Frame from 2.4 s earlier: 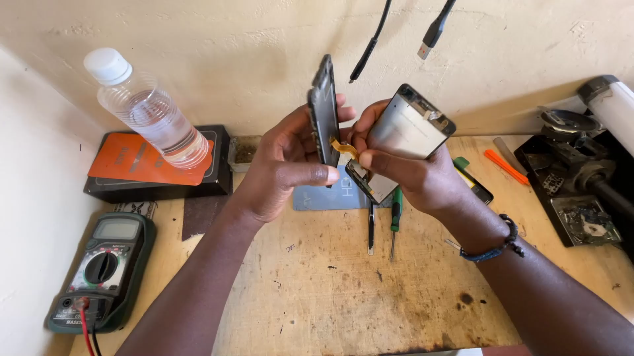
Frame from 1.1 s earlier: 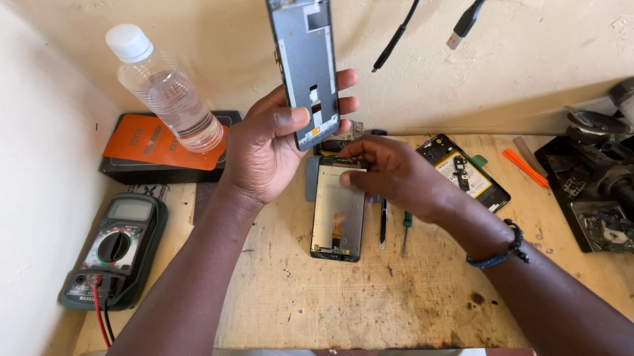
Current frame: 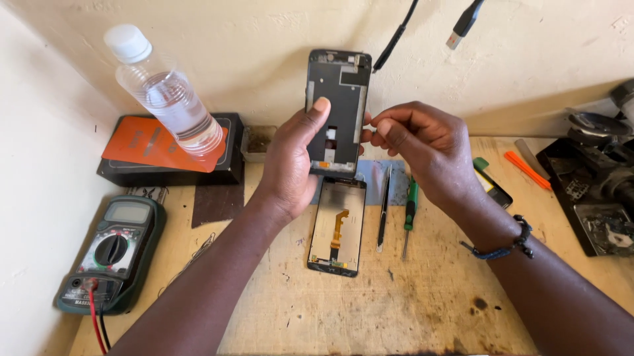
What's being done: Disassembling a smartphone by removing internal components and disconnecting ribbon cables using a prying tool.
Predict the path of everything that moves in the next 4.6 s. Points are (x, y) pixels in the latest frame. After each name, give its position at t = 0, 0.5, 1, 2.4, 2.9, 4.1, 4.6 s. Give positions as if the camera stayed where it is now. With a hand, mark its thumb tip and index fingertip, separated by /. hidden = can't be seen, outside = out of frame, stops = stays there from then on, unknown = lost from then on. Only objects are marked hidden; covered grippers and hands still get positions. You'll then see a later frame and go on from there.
phone midframe chassis: (337, 112) (358, 130) (353, 144) (356, 143) (359, 142) (302, 140) (313, 137)
left hand: (326, 101)/(364, 116) (368, 129)/(371, 120) (347, 116)/(347, 93) (340, 117)/(343, 105) (341, 118)/(348, 112) (309, 118)/(339, 107) (282, 89)/(365, 104)
right hand: (380, 123)/(371, 124) (387, 117)/(380, 119) (381, 125)/(374, 128) (387, 123)/(379, 130) (392, 120)/(382, 126) (342, 163)/(343, 158) (321, 201)/(338, 165)

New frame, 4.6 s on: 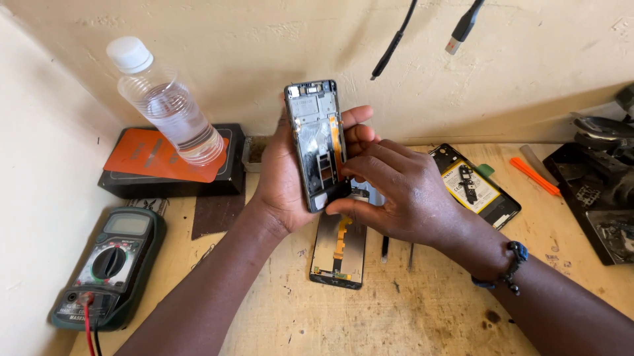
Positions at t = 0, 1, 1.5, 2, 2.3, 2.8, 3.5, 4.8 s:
phone midframe chassis: (318, 145) (310, 115) (310, 115) (306, 115) (302, 113) (335, 116) (333, 128) (338, 135)
phone display panel with orange ribbon cable: (339, 240) (339, 240) (339, 240) (348, 209) (370, 197) (526, 166) (570, 207) (526, 198)
left hand: (286, 98)/(371, 111) (274, 84)/(342, 95) (273, 83)/(339, 95) (267, 86)/(337, 95) (263, 83)/(335, 93) (305, 82)/(364, 98) (303, 97)/(359, 110) (308, 94)/(368, 113)
right hand: (327, 211)/(344, 174) (361, 175)/(360, 180) (358, 176)/(358, 183) (364, 165)/(360, 153) (370, 152)/(366, 131) (497, 123)/(503, 113) (544, 166)/(533, 158) (545, 164)/(517, 154)

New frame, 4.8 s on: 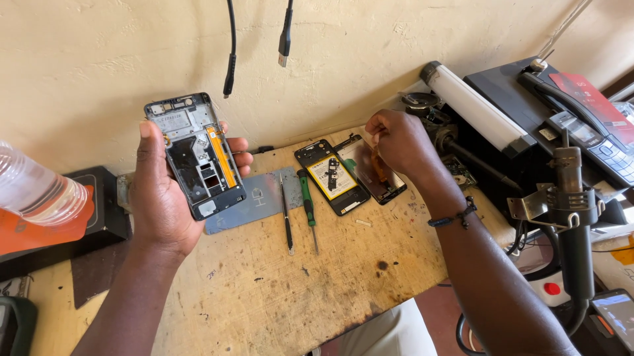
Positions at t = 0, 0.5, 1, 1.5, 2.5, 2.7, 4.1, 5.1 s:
phone midframe chassis: (196, 156) (210, 171) (221, 199) (223, 201) (217, 210) (229, 228) (173, 235) (197, 241)
green-handled screwdriver: (308, 207) (308, 207) (308, 207) (309, 206) (315, 169) (329, 126) hidden hidden
left hand: (144, 127)/(224, 129) (144, 128)/(230, 126) (157, 127)/(241, 141) (161, 129)/(245, 146) (173, 124)/(246, 151) (222, 144)/(273, 176) (208, 156)/(231, 182) (241, 176)/(257, 199)
right hand: (387, 137)/(369, 134) (322, 138)/(317, 140) (315, 159)/(318, 165) (298, 179)/(291, 169) (300, 135)/(296, 138) (314, 131)/(318, 129) (281, 198)/(268, 190) (322, 174)/(323, 146)

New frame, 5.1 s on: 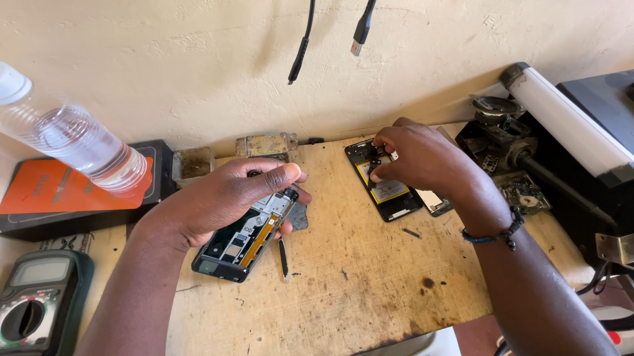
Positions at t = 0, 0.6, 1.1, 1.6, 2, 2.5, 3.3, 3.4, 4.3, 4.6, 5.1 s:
phone midframe chassis: (248, 231) (248, 231) (249, 223) (248, 217) (257, 197) (267, 178) (290, 166) (286, 167) (251, 157) (251, 159) (246, 156)
green-handled screwdriver: hidden hidden hidden hidden (404, 195) (395, 189) (375, 175) (375, 178) (351, 160) (350, 166) (342, 173)
black phone body with yellow-edged battery: (383, 180) (372, 181) (350, 178) (333, 180) stops
left hand: (299, 171)/(310, 196) (297, 171)/(312, 194) (289, 159)/(304, 174) (287, 148)/(302, 174) (268, 121)/(291, 150) (221, 107)/(262, 119) (262, 129)/(327, 158) (261, 128)/(320, 161) (237, 121)/(282, 136) (235, 121)/(280, 138) (232, 120)/(276, 136)
right hand: (375, 175)/(378, 146) (369, 186)/(373, 151) (353, 190)/(357, 148) (331, 187)/(340, 152) (366, 130)/(355, 117) (317, 177)/(315, 178) (361, 127)/(346, 124) (387, 109)/(364, 116) (338, 165)/(360, 150) (336, 170)/(353, 159) (331, 176)/(328, 170)

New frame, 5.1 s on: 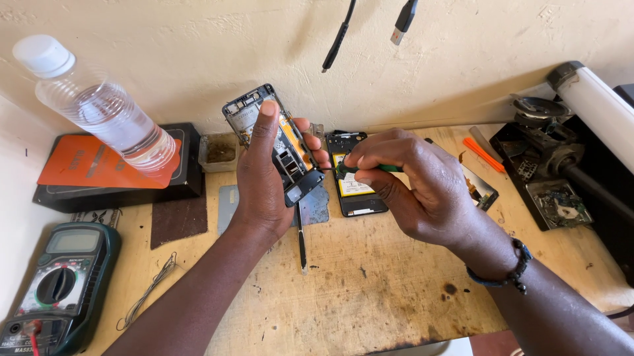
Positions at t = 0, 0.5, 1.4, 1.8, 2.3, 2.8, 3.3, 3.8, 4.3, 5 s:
phone midframe chassis: (276, 144) (279, 147) (278, 143) (279, 144) (280, 145) (281, 145) (286, 146) (327, 174) (306, 159) (288, 150)
green-handled screwdriver: (376, 168) (361, 163) (367, 164) (368, 162) (383, 159) (375, 163) (395, 165) (401, 173) (397, 173) (386, 172)
left hand: (266, 107)/(307, 126) (276, 113)/(307, 130) (256, 109)/(305, 128) (261, 111)/(309, 126) (264, 113)/(311, 128) (268, 114)/(313, 129) (282, 114)/(321, 132) (344, 139)/(365, 175) (312, 123)/(342, 150) (276, 110)/(320, 132)
right hand: (365, 170)/(363, 163) (363, 163)/(349, 148) (375, 162)/(353, 160) (399, 157)/(356, 155) (364, 163)/(366, 145) (378, 163)/(371, 161) (407, 168)/(396, 163) (414, 174)/(397, 173) (406, 173)/(402, 172) (396, 173)/(395, 181)

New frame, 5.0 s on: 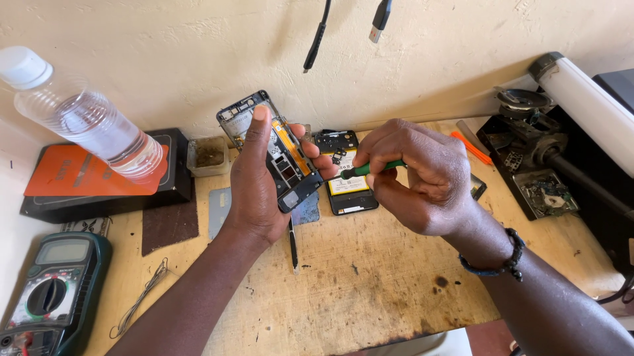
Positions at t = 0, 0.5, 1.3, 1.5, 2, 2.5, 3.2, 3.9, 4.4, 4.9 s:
phone midframe chassis: (272, 151) (257, 147) (251, 141) (257, 144) (273, 151) (276, 152) (280, 153) (307, 171) (298, 166) (286, 158)
green-handled screwdriver: (369, 169) (341, 167) (359, 158) (348, 161) (361, 163) (354, 153) (360, 159) (371, 166) (375, 166) (355, 177)
left hand: (258, 112)/(304, 132) (243, 110)/(284, 128) (239, 107)/(280, 124) (246, 108)/(287, 125) (268, 119)/(305, 135) (264, 118)/(307, 134) (274, 123)/(310, 134) (336, 156)/(342, 165) (307, 132)/(334, 155) (271, 119)/(319, 139)
right hand: (379, 169)/(377, 178) (341, 169)/(333, 149) (348, 158)/(346, 148) (334, 174)/(343, 144) (341, 154)/(355, 148) (341, 144)/(345, 138) (361, 160)/(351, 159) (383, 170)/(364, 170) (373, 170)/(375, 165) (353, 176)/(354, 186)

